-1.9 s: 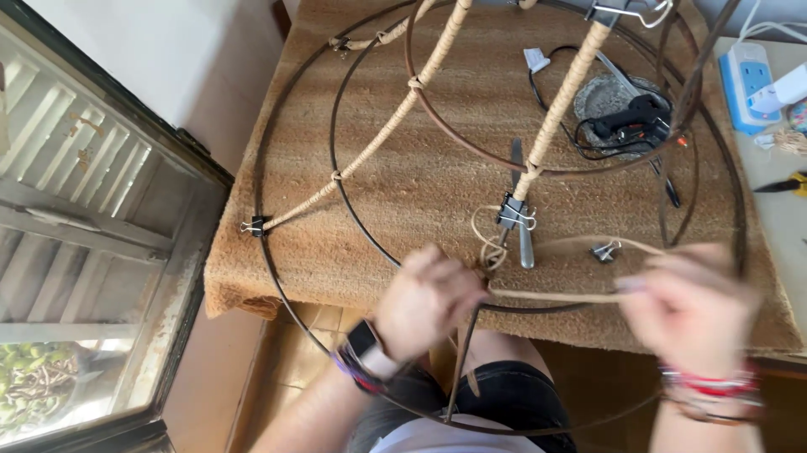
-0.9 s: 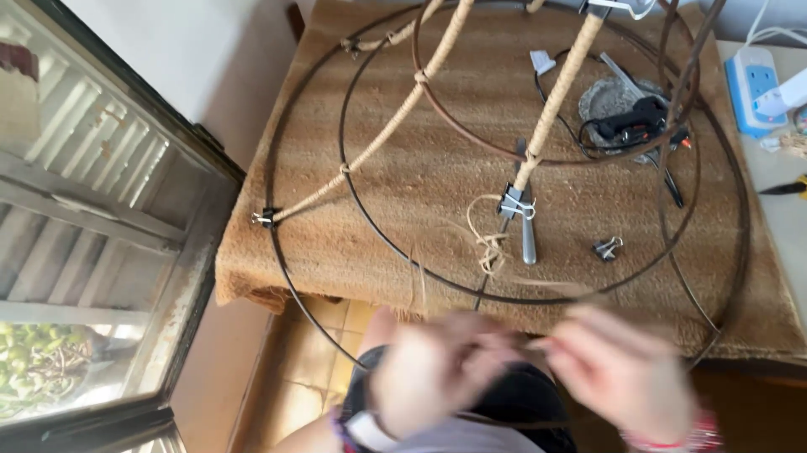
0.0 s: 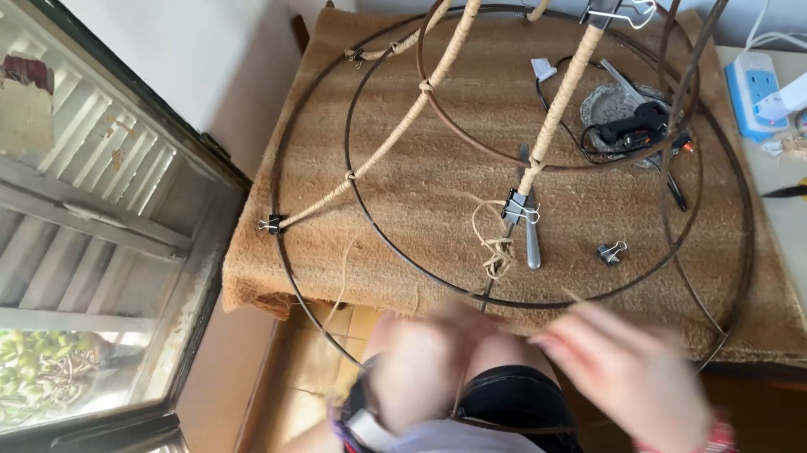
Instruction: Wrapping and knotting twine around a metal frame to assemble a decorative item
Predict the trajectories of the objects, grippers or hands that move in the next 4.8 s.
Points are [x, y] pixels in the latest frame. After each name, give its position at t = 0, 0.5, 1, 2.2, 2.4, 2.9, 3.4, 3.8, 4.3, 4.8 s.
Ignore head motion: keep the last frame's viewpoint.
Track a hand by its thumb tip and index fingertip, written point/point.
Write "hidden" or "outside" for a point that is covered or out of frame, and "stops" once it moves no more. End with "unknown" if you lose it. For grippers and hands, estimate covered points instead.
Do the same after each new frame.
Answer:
long beige twine strand: [497, 262] [487, 268] [485, 269] [496, 269] [495, 267] [491, 263] [485, 265] [487, 264] [487, 267] [512, 318]
left hand: [486, 346]/[499, 340] [453, 322]/[461, 305] [399, 271]/[401, 263] [422, 278]/[422, 272] [520, 365]/[529, 311] [523, 358]/[533, 308] [469, 331]/[496, 302] [489, 339]/[495, 309] [446, 296]/[462, 272] [484, 310]/[477, 300]
right hand: [541, 338]/[557, 342] [536, 340]/[546, 342] [521, 290]/[516, 276] [602, 324]/[639, 351] [534, 345]/[548, 346] [532, 340]/[555, 347] [543, 339]/[552, 332] [521, 352]/[521, 337] [498, 283]/[498, 276] [546, 332]/[568, 337]

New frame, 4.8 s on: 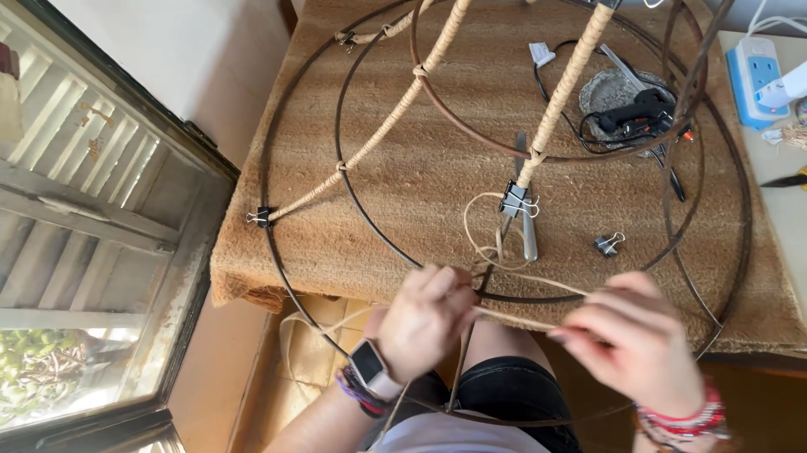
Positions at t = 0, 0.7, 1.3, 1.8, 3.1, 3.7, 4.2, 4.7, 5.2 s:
long beige twine strand: [511, 315] [516, 306] [505, 296] [514, 276] [477, 255] [531, 299] [485, 315] [414, 273] [487, 334]
left hand: [482, 307]/[474, 296] [428, 308]/[432, 305] [400, 268]/[395, 258] [411, 285]/[419, 267] [482, 288]/[471, 287] [454, 275]/[447, 266] [478, 255]/[488, 235] [523, 347]/[513, 328] [440, 331]/[457, 314]
right hand: [546, 329]/[568, 334] [643, 324]/[654, 350] [616, 317]/[632, 335] [594, 323]/[601, 317] [501, 308]/[496, 278] [646, 303]/[649, 328] [534, 341]/[559, 340] [521, 326]/[525, 309] [536, 308]/[518, 295]

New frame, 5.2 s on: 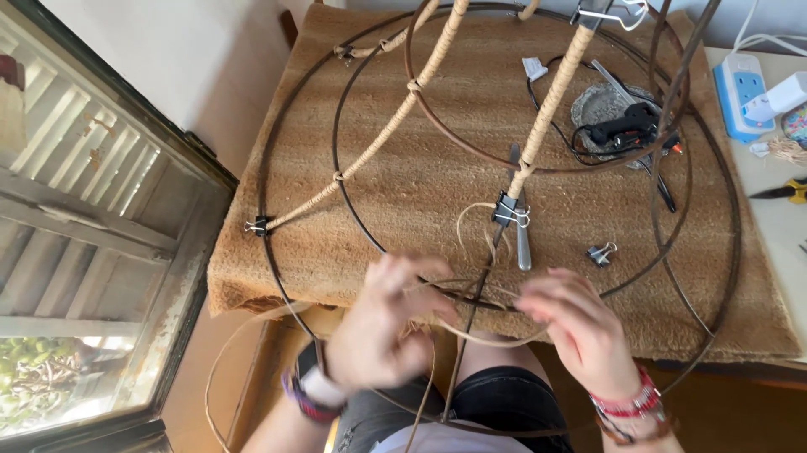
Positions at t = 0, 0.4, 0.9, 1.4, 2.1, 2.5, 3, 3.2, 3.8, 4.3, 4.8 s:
long beige twine strand: [485, 340] [509, 307] [499, 285] [484, 237] [475, 302] [453, 275] [471, 282] [500, 299] [500, 307] [501, 328] [476, 297]
left hand: [439, 336]/[456, 319] [401, 296]/[413, 294] [382, 268]/[391, 255] [379, 275]/[386, 248] [423, 310]/[436, 298] [483, 339]/[503, 303] [470, 313]/[481, 311] [409, 277]/[412, 271] [398, 277]/[394, 270] [408, 287]/[397, 281] [398, 281]/[416, 264]
right hand: [534, 315]/[516, 302] [640, 326]/[643, 335] [629, 320]/[637, 316] [596, 312]/[600, 304] [555, 334]/[552, 315] [479, 339]/[482, 340] [482, 336]/[500, 322] [616, 311]/[628, 337] [609, 329]/[626, 355] [619, 334]/[651, 372] [574, 338]/[580, 333]

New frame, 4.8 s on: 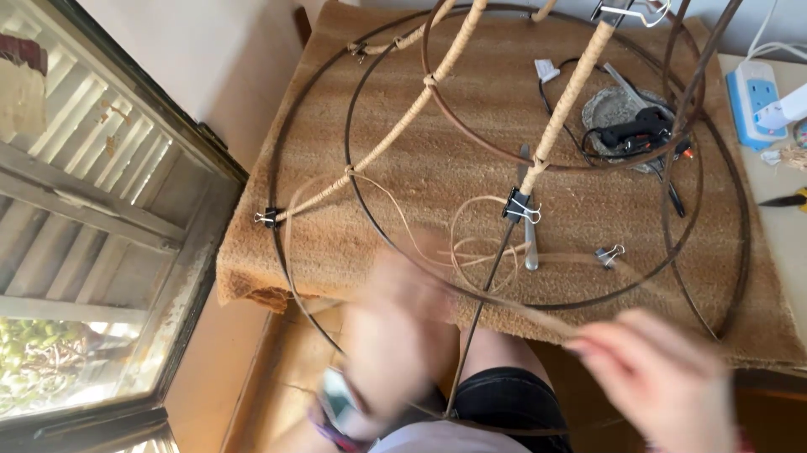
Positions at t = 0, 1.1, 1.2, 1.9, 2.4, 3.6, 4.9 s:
long beige twine strand: [485, 296] [451, 276] [467, 286] [482, 301] [509, 310] [443, 277] [494, 292]
left hand: [409, 278]/[427, 262] [489, 328]/[517, 289] [515, 340]/[515, 297] [449, 298]/[449, 302] [438, 293]/[425, 299] [485, 356]/[498, 305] [425, 286]/[444, 270]
right hand: [582, 339]/[588, 335] [531, 293]/[526, 284] [528, 314]/[533, 307] [594, 321]/[601, 334] [640, 326]/[639, 348] [536, 345]/[544, 342] [618, 311]/[631, 327]

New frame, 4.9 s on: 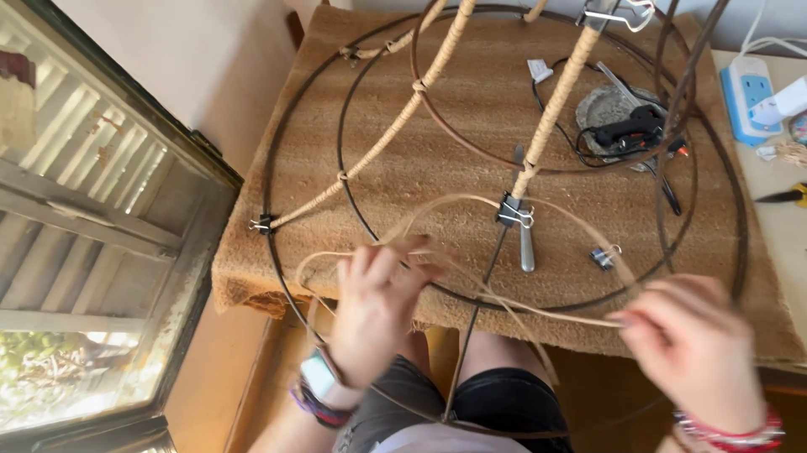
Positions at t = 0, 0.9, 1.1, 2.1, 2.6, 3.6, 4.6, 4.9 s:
long beige twine strand: [492, 297] [469, 261] [461, 276] [394, 262] [408, 278] [424, 276] [495, 217] [477, 200]
black binder clip: [509, 210] [509, 210] [509, 210] [509, 210] [509, 210] [509, 210] [616, 174] [611, 168]
left hand: [423, 292]/[441, 276] [508, 355]/[522, 339] [478, 353]/[469, 347] [514, 377]/[539, 319] [482, 342]/[505, 294] [469, 323]/[490, 280] [477, 224]/[483, 228] [454, 191]/[448, 207]
right hand: [617, 313]/[630, 329] [575, 385]/[586, 383] [620, 368]/[636, 370] [558, 341]/[572, 345] [525, 345]/[542, 351] [514, 317]/[515, 309] [622, 201]/[615, 202] [597, 199]/[577, 154]

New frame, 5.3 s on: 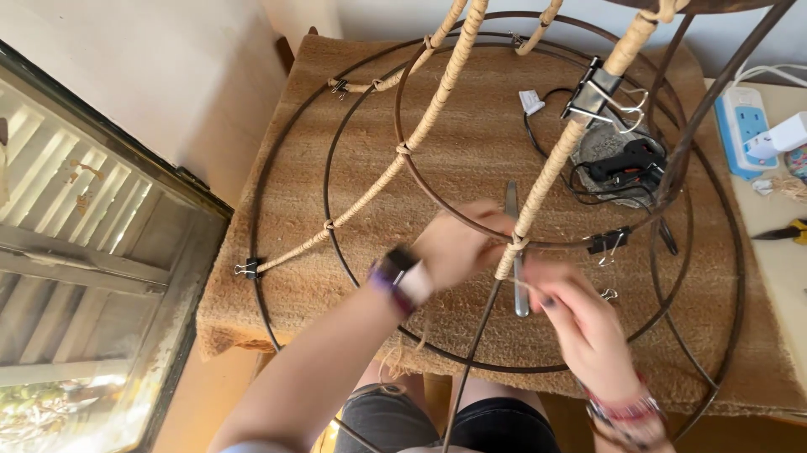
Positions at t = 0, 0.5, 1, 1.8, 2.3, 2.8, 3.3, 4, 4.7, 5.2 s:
long beige twine strand: [520, 282] [537, 357] [469, 336] [510, 350] [548, 396] [465, 320] [457, 312] [482, 381] [532, 340] [530, 358]
left hand: [501, 249]/[507, 244] [456, 309]/[458, 331] [460, 313]/[463, 295] [489, 325]/[518, 311] [482, 338]/[503, 307] [475, 339]/[492, 300] [470, 328]/[493, 301] [520, 258]/[509, 255] [508, 300]/[505, 314] [497, 297]/[476, 312]
right hand: [541, 304]/[530, 307] [603, 384]/[628, 400] [574, 310]/[592, 259] [567, 394]/[563, 360] [680, 371]/[665, 364] [510, 335]/[495, 339] [527, 294]/[557, 273] [537, 283]/[518, 274] [580, 359]/[604, 376] [655, 395]/[669, 422]

